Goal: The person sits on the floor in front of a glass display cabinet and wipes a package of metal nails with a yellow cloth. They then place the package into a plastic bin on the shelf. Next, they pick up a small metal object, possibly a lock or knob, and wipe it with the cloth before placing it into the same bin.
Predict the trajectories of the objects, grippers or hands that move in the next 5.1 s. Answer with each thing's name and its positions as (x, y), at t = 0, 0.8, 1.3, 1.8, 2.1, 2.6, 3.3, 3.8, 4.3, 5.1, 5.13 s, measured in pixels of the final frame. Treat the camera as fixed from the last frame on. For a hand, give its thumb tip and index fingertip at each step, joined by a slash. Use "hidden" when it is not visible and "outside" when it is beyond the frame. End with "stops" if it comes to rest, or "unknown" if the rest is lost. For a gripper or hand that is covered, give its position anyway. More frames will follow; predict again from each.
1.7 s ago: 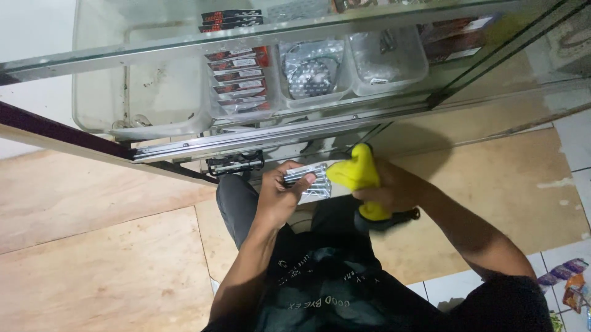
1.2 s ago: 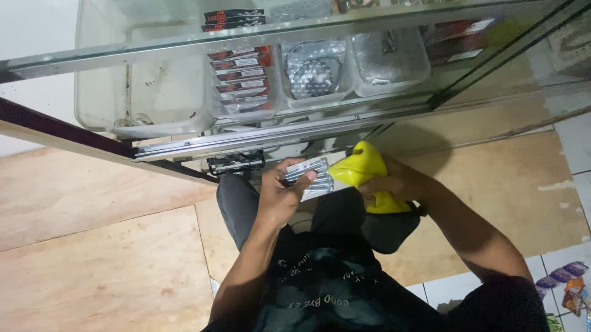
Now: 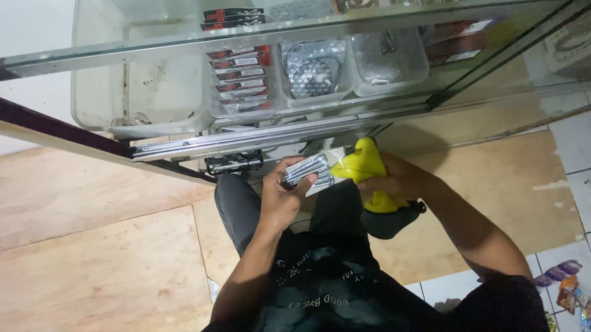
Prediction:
package of metal nails: (312, 172) (308, 172) (319, 170) (317, 169) (318, 171) (318, 171) (323, 176) (323, 172) (325, 175) (323, 166) (323, 166)
yellow and grey cloth: (369, 177) (366, 176) (372, 174) (374, 178) (367, 172) (375, 175) (377, 180) (377, 178) (381, 184) (375, 181) (364, 191)
left hand: (317, 175)/(310, 161) (315, 174)/(309, 162) (333, 187)/(316, 160) (329, 181)/(313, 162) (330, 181)/(314, 162) (332, 182)/(318, 164) (328, 181)/(317, 164) (330, 186)/(317, 163) (332, 186)/(317, 165) (307, 173)/(306, 163) (307, 171)/(309, 160)
right hand: (362, 186)/(361, 183) (359, 186)/(354, 182) (367, 183)/(372, 185) (365, 183)/(359, 180) (366, 183)/(367, 182) (370, 184)/(364, 177) (365, 185)/(377, 194) (366, 184)/(365, 186) (368, 190)/(362, 190) (366, 201)/(369, 189) (360, 209)/(365, 197)

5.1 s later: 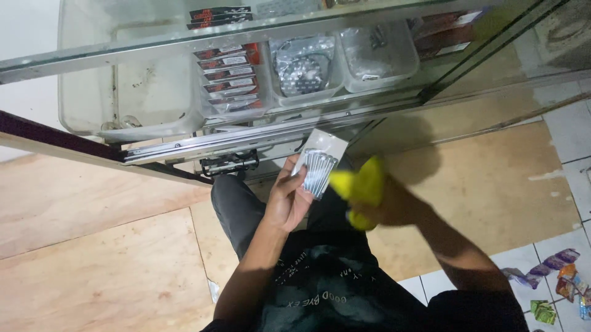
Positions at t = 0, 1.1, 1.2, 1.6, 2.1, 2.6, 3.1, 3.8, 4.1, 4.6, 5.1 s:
package of metal nails: (319, 164) (320, 154) (317, 155) (313, 166) (309, 157) (319, 160) (312, 164) (318, 154) (310, 159) (305, 156) (305, 159)
yellow and grey cloth: (360, 188) (325, 191) (325, 174) (332, 143) (373, 148) (347, 191) (346, 171) (334, 186) (342, 179) (334, 188) (350, 164)
left hand: (303, 169)/(305, 159) (286, 164)/(308, 169) (287, 166)/(308, 160) (288, 170)/(305, 161) (309, 177)/(306, 153) (316, 179)/(317, 160) (319, 188)/(312, 162) (319, 188)/(317, 158) (314, 187)/(308, 156) (303, 201)/(293, 154) (297, 200)/(292, 154)
right hand: (357, 206)/(362, 194) (339, 212)/(338, 205) (329, 195)/(355, 173) (338, 173)/(353, 166) (366, 173)/(383, 163) (352, 206)/(346, 193) (337, 185)/(336, 186) (327, 205)/(337, 211) (331, 200)/(339, 202) (335, 206)/(337, 204) (337, 177)/(337, 169)

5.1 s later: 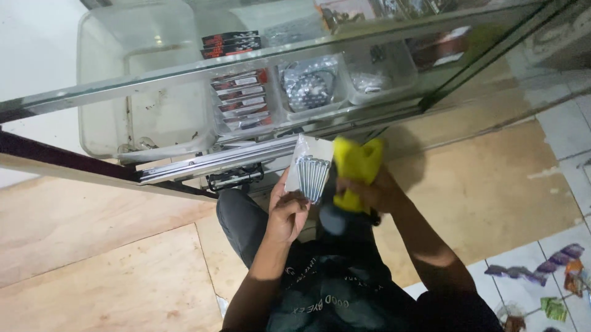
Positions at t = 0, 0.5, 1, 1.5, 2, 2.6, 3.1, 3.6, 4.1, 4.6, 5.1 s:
package of metal nails: (310, 169) (314, 173) (301, 181) (299, 182) (287, 195) (334, 196) (331, 172) (290, 181) (297, 170) (306, 168) (305, 169)
yellow and grey cloth: (354, 172) (352, 183) (343, 185) (350, 180) (323, 212) (350, 222) (357, 183) (357, 158) (336, 181) (355, 164) (338, 184)
left hand: (305, 209)/(298, 165) (308, 213)/(299, 169) (304, 221)/(291, 177) (301, 223)/(288, 184) (295, 229)/(277, 194) (344, 240)/(331, 200) (314, 218)/(300, 171) (273, 191)/(272, 168) (274, 181)/(279, 159) (277, 181)/(290, 159) (268, 184)/(286, 159)
right hand: (343, 186)/(341, 178) (343, 199)/(346, 180) (336, 203)/(334, 182) (341, 195)/(337, 188) (323, 222)/(316, 212) (330, 200)/(330, 205) (343, 165)/(335, 157) (338, 166)/(339, 146) (323, 194)/(325, 164) (337, 183)/(344, 156) (335, 204)/(330, 198)

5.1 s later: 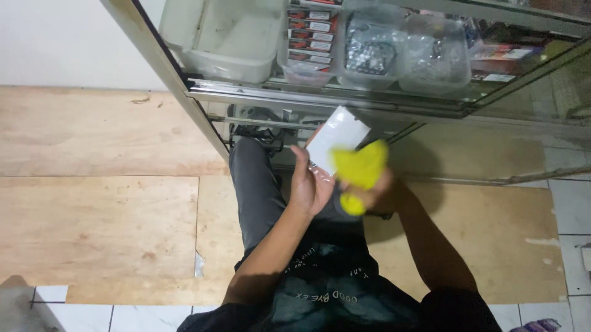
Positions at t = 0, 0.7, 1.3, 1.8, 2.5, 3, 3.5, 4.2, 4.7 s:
package of metal nails: (334, 142) (327, 152) (334, 137) (353, 139) (350, 158) (349, 145) (352, 149) (410, 142) (456, 56)
yellow and grey cloth: (358, 172) (366, 155) (346, 167) (378, 162) (378, 152) (362, 177) (406, 137) (445, 156) (462, 168)
left hand: (293, 146)/(319, 128) (284, 157)/(315, 137) (332, 160)/(321, 127) (345, 170)/(362, 139) (335, 186)/(343, 156) (348, 167)/(348, 160) (348, 166)/(353, 158) (404, 150)/(398, 145) (457, 48)/(438, 58)
right hand: (349, 191)/(346, 182) (347, 161)/(348, 154) (339, 187)/(339, 182) (361, 164)/(365, 156) (361, 151)/(355, 152) (372, 197)/(369, 185) (387, 150)/(392, 131) (420, 150)/(431, 146) (444, 162)/(454, 156)

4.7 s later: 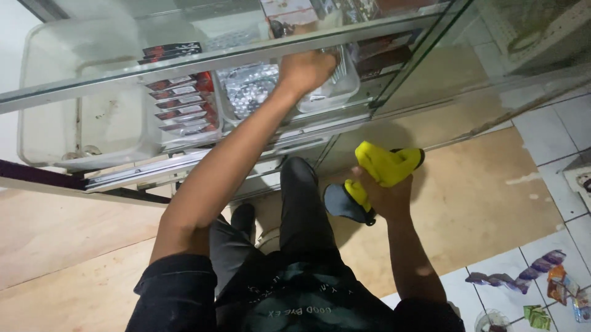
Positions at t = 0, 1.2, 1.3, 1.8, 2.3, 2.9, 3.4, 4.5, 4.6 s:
yellow and grey cloth: (379, 172) (378, 168) (377, 168) (376, 174) (367, 180) (365, 181) (365, 182) (359, 186) (355, 187)
left hand: (331, 59)/(324, 70) (324, 42)/(297, 13) (335, 41)/(311, 25) (329, 43)/(335, 35) (313, 27)/(318, 29) (316, 47)/(318, 40) (328, 46)/(328, 40) (315, 94)/(318, 97) (321, 142)/(324, 148)
right hand: (360, 172)/(368, 162) (361, 164)/(365, 154) (358, 163)/(362, 154) (358, 170)/(361, 164) (351, 178)/(353, 167) (350, 180)/(352, 169) (349, 180)/(351, 172) (337, 191)/(351, 167) (331, 195)/(344, 171)

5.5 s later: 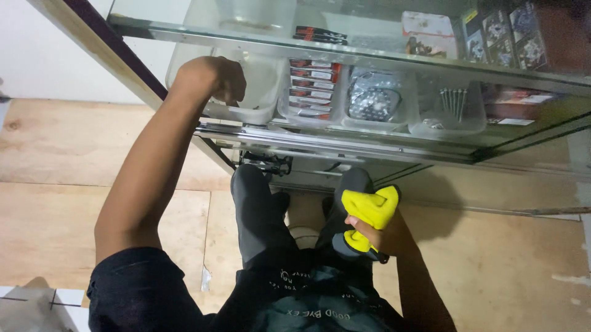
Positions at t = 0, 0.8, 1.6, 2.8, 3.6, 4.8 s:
yellow and grey cloth: (368, 212) (364, 214) (366, 203) (365, 198) (370, 201) (370, 199)
small shiny metal part: hidden (222, 84) (343, 186) (346, 191) (357, 194) (353, 190)
left hand: (224, 95)/(219, 97) (213, 102)/(218, 81) (335, 181)/(345, 178) (352, 194)/(352, 186) (356, 200)/(361, 186) (355, 199)/(355, 183)
right hand: (356, 222)/(350, 210) (345, 226)/(355, 201) (342, 211)/(354, 199) (355, 197)/(365, 202) (358, 201)/(364, 201) (359, 192)/(367, 195)

